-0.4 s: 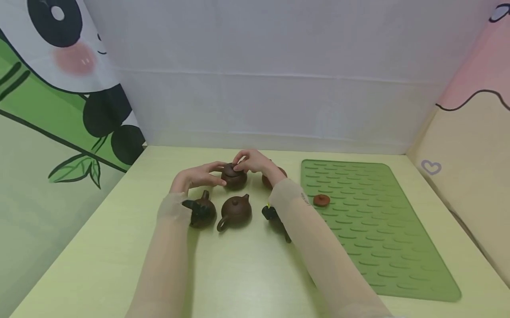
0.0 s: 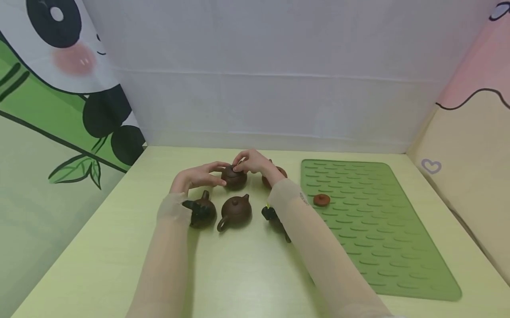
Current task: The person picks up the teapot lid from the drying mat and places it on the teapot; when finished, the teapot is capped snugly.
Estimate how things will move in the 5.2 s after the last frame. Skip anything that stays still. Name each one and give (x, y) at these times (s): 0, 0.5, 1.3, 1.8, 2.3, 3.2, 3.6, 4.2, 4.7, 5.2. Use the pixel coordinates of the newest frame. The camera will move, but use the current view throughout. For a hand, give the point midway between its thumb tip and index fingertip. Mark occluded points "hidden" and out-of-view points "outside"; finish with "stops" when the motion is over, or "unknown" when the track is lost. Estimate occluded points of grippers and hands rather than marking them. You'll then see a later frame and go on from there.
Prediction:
reddish clay teapot lid: (322, 200) (322, 200) (322, 200) (322, 200) (322, 200) (322, 200) (320, 200) (320, 201) (317, 188) (295, 167)
left hand: (222, 174) (221, 174) (221, 175) (221, 174) (228, 156) (262, 169) (259, 172) stops
right hand: (227, 167) (230, 164) (278, 139) (308, 157) (315, 175) (311, 192) (314, 196) (313, 198) (311, 186) (290, 165)

